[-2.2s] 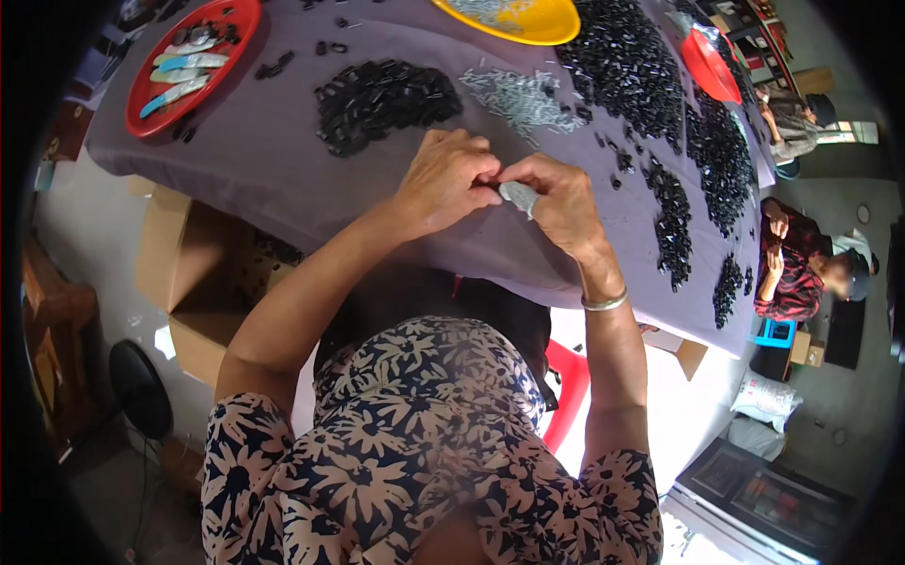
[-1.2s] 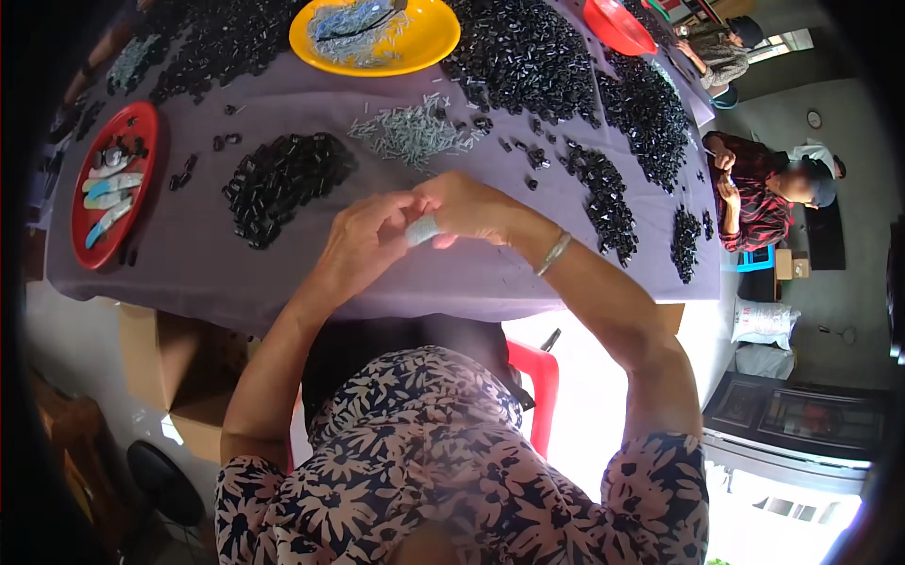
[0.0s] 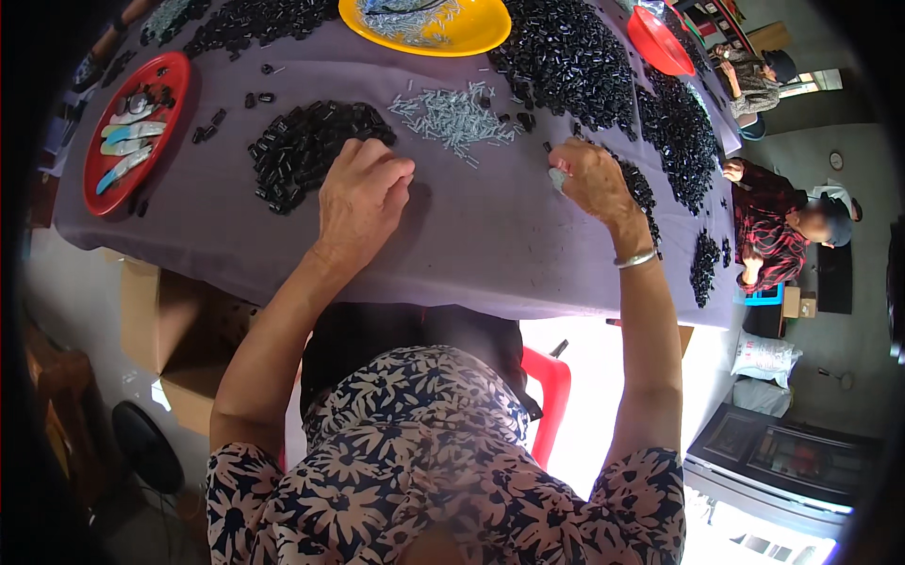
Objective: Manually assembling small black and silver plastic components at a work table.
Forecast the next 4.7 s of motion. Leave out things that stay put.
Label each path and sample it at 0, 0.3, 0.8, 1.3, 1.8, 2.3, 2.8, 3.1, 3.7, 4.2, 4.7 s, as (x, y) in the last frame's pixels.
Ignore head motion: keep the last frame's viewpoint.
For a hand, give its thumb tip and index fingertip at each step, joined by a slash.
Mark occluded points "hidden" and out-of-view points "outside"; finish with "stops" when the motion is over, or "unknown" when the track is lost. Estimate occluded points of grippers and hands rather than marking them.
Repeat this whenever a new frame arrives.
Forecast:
thin silver pin: hidden hidden hidden hidden hidden hidden hidden (481, 170) (440, 199) (434, 196) hidden
left hand: (399, 180)/(407, 170) (396, 180)/(403, 171) (404, 184)/(410, 170) (440, 228)/(445, 195) (434, 210)/(441, 191) (439, 213)/(443, 199) (437, 215)/(442, 202) (437, 216)/(436, 204) (436, 212)/(431, 202) (433, 212)/(426, 203) (424, 215)/(420, 203)
right hand: (563, 169)/(561, 161) (567, 155)/(564, 145) (544, 183)/(548, 177) (460, 220)/(450, 207) (491, 155)/(490, 145) (493, 150)/(484, 142) (501, 154)/(494, 145) (486, 178)/(483, 167) (443, 199)/(446, 190) (445, 199)/(441, 192) (501, 190)/(504, 176)

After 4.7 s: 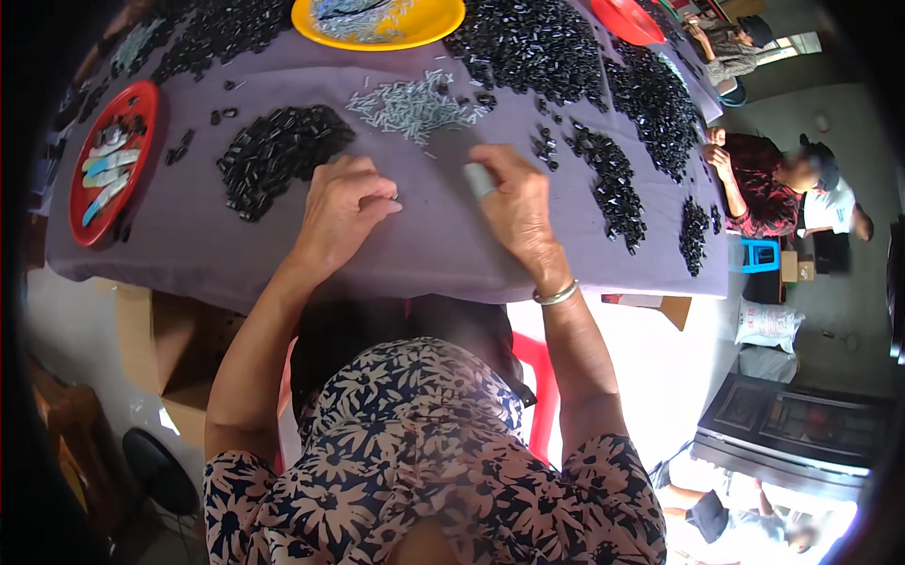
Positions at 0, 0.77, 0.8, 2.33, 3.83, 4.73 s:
right hand: (468, 174)/(469, 160) (544, 135)/(540, 123) (540, 138)/(536, 125) (523, 175)/(532, 160) (586, 155)/(590, 138) (487, 245)/(502, 218)

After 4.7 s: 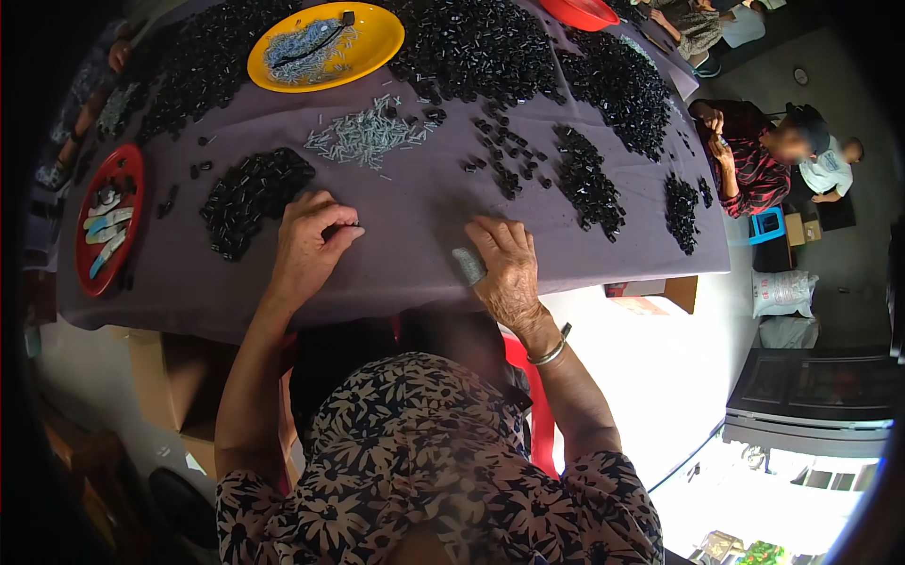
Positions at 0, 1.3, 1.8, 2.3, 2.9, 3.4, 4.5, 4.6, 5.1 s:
right hand: (460, 255)/(470, 227) (463, 143)/(475, 119) (526, 136)/(532, 124) (490, 171)/(501, 147) (472, 96)/(475, 79) (471, 212)/(488, 172) (534, 152)/(530, 142) (532, 150)/(520, 140) (523, 159)/(523, 152)

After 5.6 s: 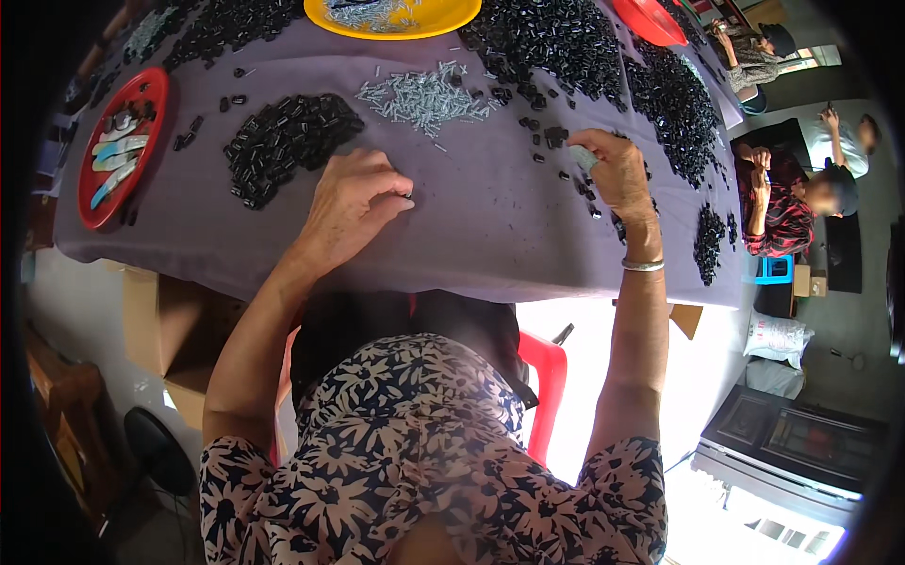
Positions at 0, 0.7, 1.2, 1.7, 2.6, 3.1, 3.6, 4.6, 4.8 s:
small black plastic cap: hidden hidden hidden hidden (557, 158) (499, 164) (418, 192) stops
left hand: (403, 204)/(402, 192) (405, 204)/(405, 191) (401, 206)/(401, 195) (402, 206)/(402, 194) (404, 205)/(403, 194) (410, 203)/(410, 192) (412, 203)/(409, 195) (416, 210)/(410, 201) (420, 211)/(410, 206)
right hand: (580, 154)/(572, 141) (542, 138)/(539, 129) (572, 128)/(564, 115) (572, 127)/(561, 116) (562, 159)/(562, 152) (513, 169)/(501, 158) (445, 191)/(423, 176) (414, 205)/(428, 196) (415, 206)/(430, 198)

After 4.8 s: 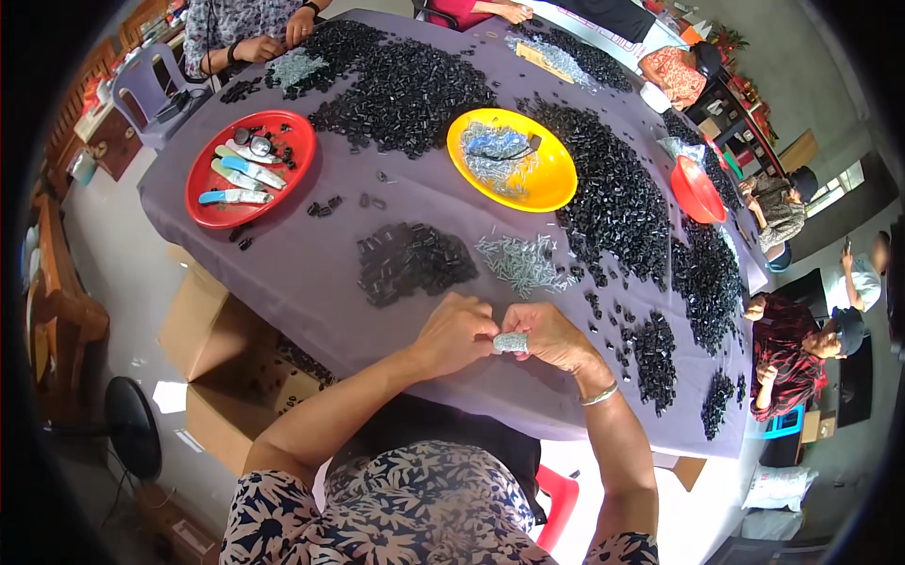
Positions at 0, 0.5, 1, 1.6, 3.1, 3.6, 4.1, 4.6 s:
thin silver pin: hidden hidden hidden hidden hidden hidden (519, 302) (499, 323)
left hand: (495, 348)/(488, 342) (488, 350)/(482, 339) (485, 347)/(481, 338) (437, 281)/(447, 262) (499, 355)/(511, 324) (493, 329)/(504, 315) (492, 334)/(495, 325) (491, 335)/(491, 324)
right hand: (494, 343)/(506, 340) (488, 342)/(499, 342) (484, 351)/(495, 346) (618, 359)/(620, 349) (510, 350)/(506, 340) (543, 312)/(540, 304) (524, 307)/(523, 303) (501, 327)/(501, 318)

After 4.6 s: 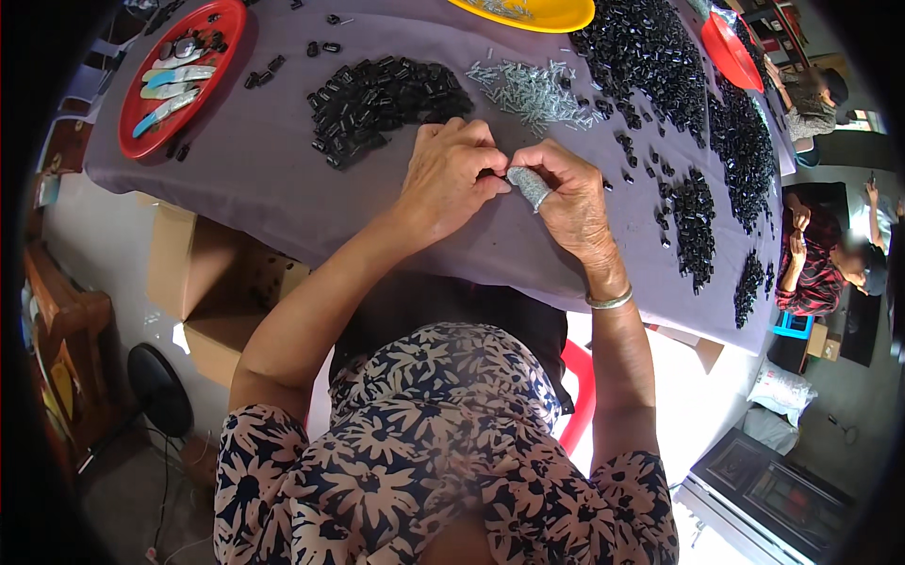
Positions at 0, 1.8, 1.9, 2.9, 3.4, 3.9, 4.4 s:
small black plastic part: (505, 178) (518, 193) (518, 193) (526, 191) (526, 187) (519, 193) (513, 197)
small black plastic cap: hidden (662, 215) (661, 214) (535, 190) (532, 186) (525, 191) (517, 193)
left hand: (500, 188)/(499, 174) (509, 197)/(512, 186) (509, 197)/(513, 186) (521, 200)/(519, 190) (522, 197)/(516, 189) (518, 210)/(514, 195) (505, 211)/(504, 200)
right hand: (512, 177)/(512, 166) (665, 224)/(665, 212) (664, 222)/(664, 212) (562, 198)/(543, 180) (542, 191)/(537, 182) (521, 201)/(526, 196) (512, 224)/(525, 213)

